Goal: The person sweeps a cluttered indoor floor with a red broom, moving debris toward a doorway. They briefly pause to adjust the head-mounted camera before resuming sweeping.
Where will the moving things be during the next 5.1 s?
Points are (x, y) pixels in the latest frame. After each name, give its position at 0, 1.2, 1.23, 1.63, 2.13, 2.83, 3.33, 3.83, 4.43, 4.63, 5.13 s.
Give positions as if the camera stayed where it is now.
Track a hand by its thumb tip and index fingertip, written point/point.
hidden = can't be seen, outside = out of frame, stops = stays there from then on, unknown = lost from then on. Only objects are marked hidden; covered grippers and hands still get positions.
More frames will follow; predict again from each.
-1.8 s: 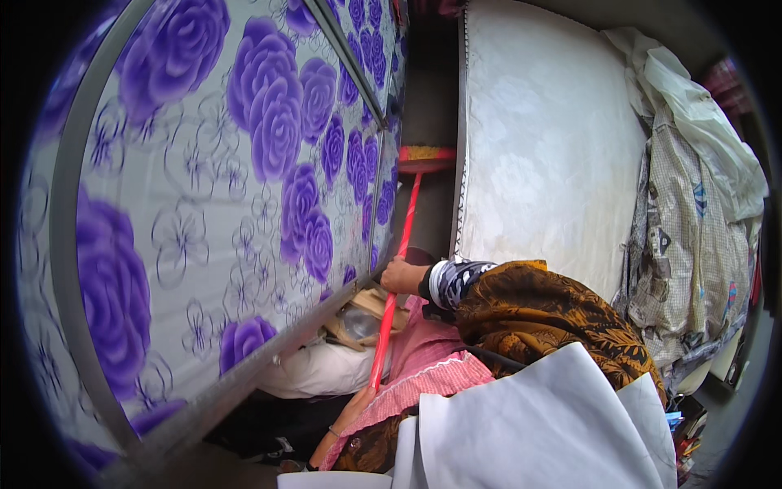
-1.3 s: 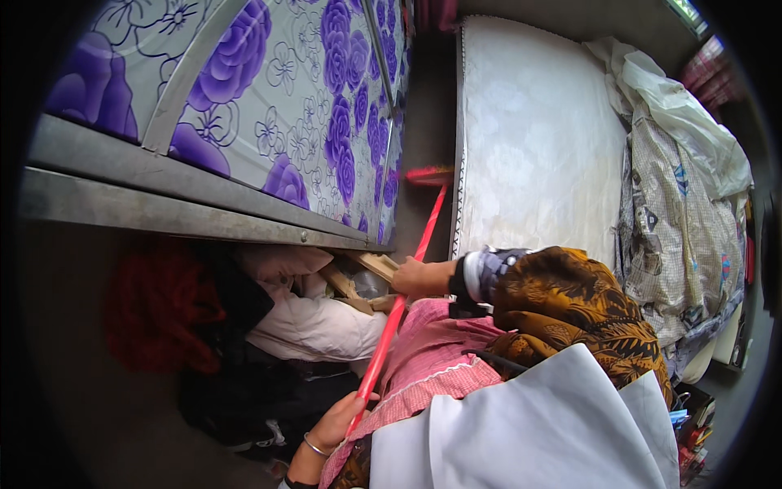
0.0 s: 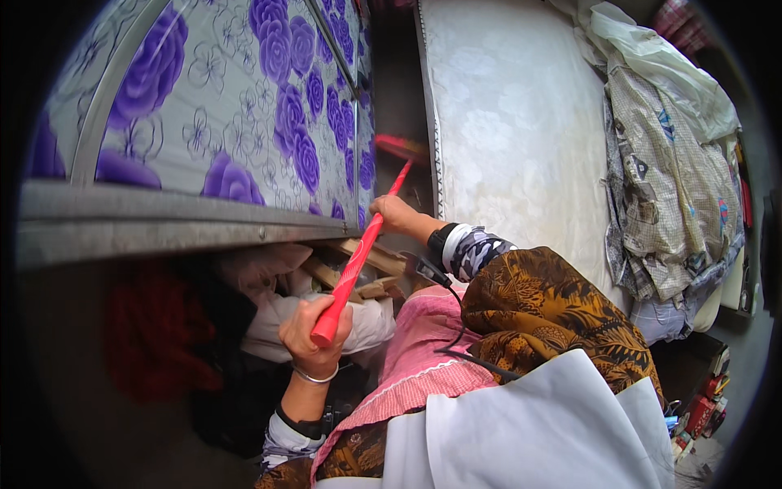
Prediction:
red broom: (374, 230) (456, 214) (458, 203) (419, 202) (369, 185) (335, 205) (382, 161) (322, 222) (366, 230) (368, 277) (438, 398)
left hand: (346, 310)/(332, 301) (515, 313)/(546, 306) (520, 311)/(553, 300) (586, 282)/(613, 258) (586, 313)/(625, 239) (518, 370)/(581, 301) (395, 204)/(403, 154) (241, 236)/(259, 122) (407, 318)/(438, 299) (401, 413)/(429, 402) outside
right hand: (374, 225)/(380, 218) (422, 186)/(422, 182) (425, 190)/(425, 186) (425, 176)/(425, 173) (410, 209)/(412, 203) (382, 215)/(382, 209) (385, 154)/(377, 150) (361, 222)/(365, 216) (380, 228)/(376, 222) (387, 276)/(387, 269) (414, 324)/(417, 317)

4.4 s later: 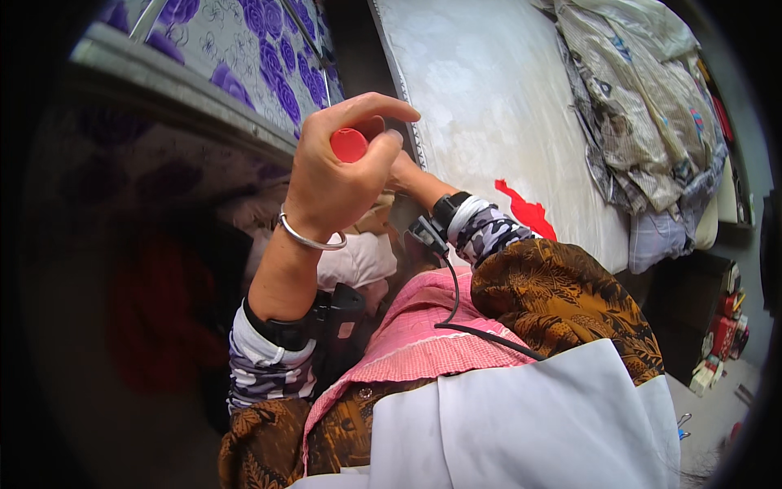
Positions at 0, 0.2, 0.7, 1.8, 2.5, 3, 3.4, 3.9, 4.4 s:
red broom: (348, 144) (356, 179) (447, 265) (482, 353) (486, 345) (448, 373) (451, 421) (534, 409) (460, 418)
left hand: (389, 137)/(414, 116) (405, 247)/(433, 226) (582, 407)/(636, 349) (564, 459)/(575, 458) (579, 461)/(591, 442) (492, 446)/(492, 436) outside outside outside
right hand: (364, 167)/(359, 163) (378, 209)/(377, 204) (411, 234)/(413, 230) (427, 285)/(429, 275) (447, 330)/(440, 321) (425, 280)/(417, 275) (437, 362)/(435, 359) (452, 351)/(449, 345) (437, 358)/(431, 351)

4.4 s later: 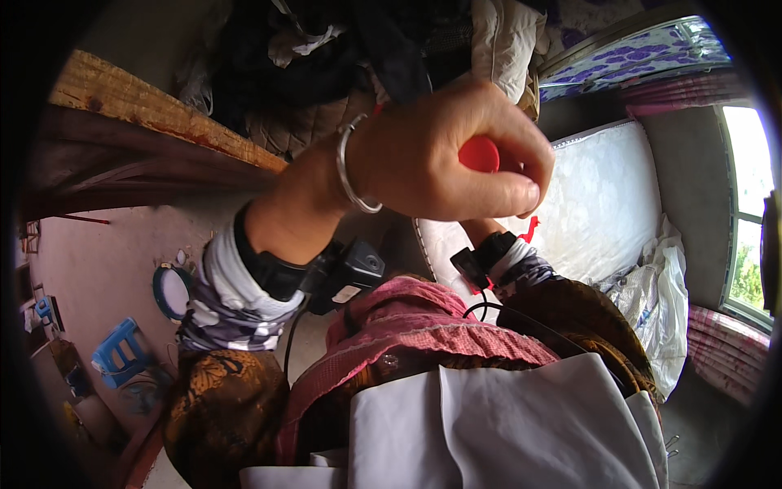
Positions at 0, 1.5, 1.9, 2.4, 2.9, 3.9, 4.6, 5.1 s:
red broom: (479, 155) (280, 433) (281, 426) (305, 443) (307, 370) (388, 346) (364, 349) (300, 384)
left hand: (518, 204)/(513, 211) outside outside outside (247, 395)/(251, 394) (357, 406)/(361, 415) (332, 468)/(335, 473) (261, 463)/(263, 464)
right hand: (436, 163)/(441, 155) (285, 383)/(288, 375) (286, 370)/(293, 364) (319, 418)/(319, 415) (330, 353)/(328, 350) (400, 336)/(399, 334) (354, 408)/(356, 406) (304, 382)/(302, 379)

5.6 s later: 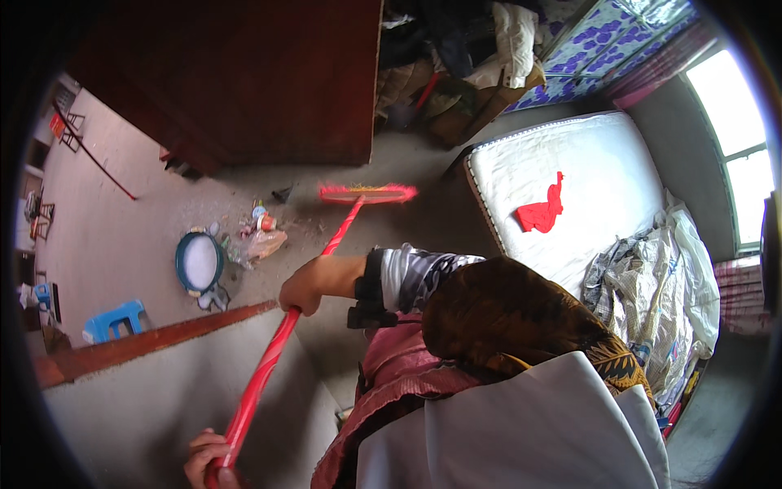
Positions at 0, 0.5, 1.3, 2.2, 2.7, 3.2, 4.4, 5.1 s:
red broom: (295, 313) (411, 100) (455, 57) (429, 64) (370, 75) (293, 118) (166, 190) (149, 231)
left hand: (225, 466)/(224, 449) (374, 10)/(359, 3) outside outside outside (234, 34)/(259, 22) (71, 160)/(80, 146) (124, 173)/(128, 164)
right hand: (307, 310)/(302, 310) (390, 147)/(390, 141) (453, 94)/(451, 91) (418, 99)/(425, 97) (377, 119)/(375, 111) (319, 153)/(326, 149) (215, 202)/(219, 198) (173, 211)/(180, 211)

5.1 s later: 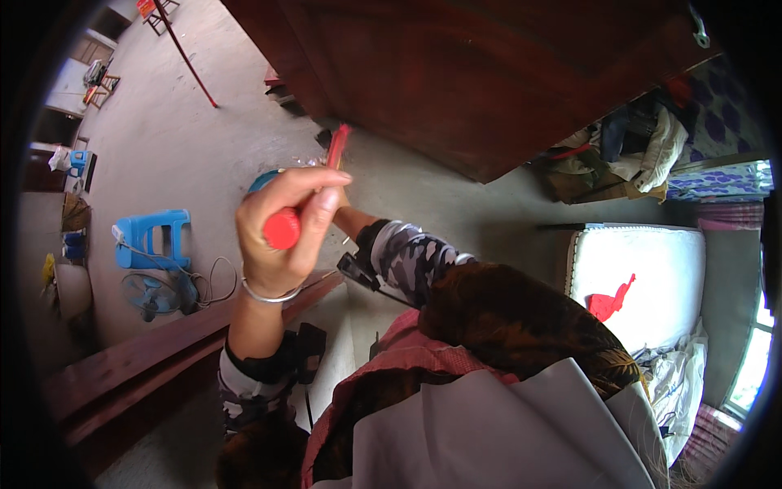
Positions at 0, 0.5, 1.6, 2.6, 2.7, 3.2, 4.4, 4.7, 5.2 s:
red broom: (287, 224) (299, 227) (377, 235) (246, 157) (247, 161) (200, 170) (234, 56) (233, 53) (225, 56)
left hand: (326, 193)/(332, 179) (157, 240)/(155, 152) (283, 196)/(285, 172) (151, 149)/(150, 136) (157, 150)/(155, 140) (127, 175)/(125, 168) (277, 349)/(263, 348) (278, 349)/(267, 350) (270, 346)/(265, 348)
right hand: (299, 180)/(307, 182) (332, 227)/(333, 217) (407, 251)/(410, 248) (284, 174)/(287, 172) (287, 177)/(292, 176) (241, 173)/(244, 172) (233, 76)/(241, 75) (235, 73)/(242, 73) (227, 76)/(235, 75)

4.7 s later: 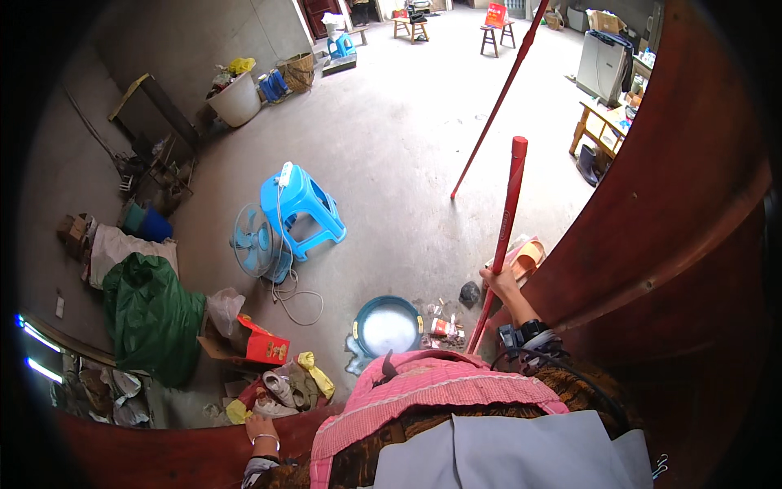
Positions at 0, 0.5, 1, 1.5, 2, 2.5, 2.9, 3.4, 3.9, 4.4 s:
red broom: (501, 251) (494, 245) (500, 247) (468, 296) (405, 327) (390, 351) (317, 372) (342, 417) (383, 431) (369, 443)
left hand: (273, 432)/(267, 420) (272, 426)/(267, 420) (271, 431)/(264, 416) (312, 404)/(305, 379) (344, 266)/(325, 231) (340, 377)/(344, 355) (235, 345)/(243, 332) (351, 433)/(356, 428) (404, 428)/(401, 416) (392, 443)/(383, 430)
right hand: (482, 271)/(485, 280) (475, 266)/(479, 274) (480, 259)/(484, 269) (451, 324)/(459, 327) (428, 347)/(428, 345) (411, 335)/(413, 332) (339, 372)/(344, 367) (361, 422)/(337, 404) (374, 406)/(382, 413) (360, 393)/(372, 398)

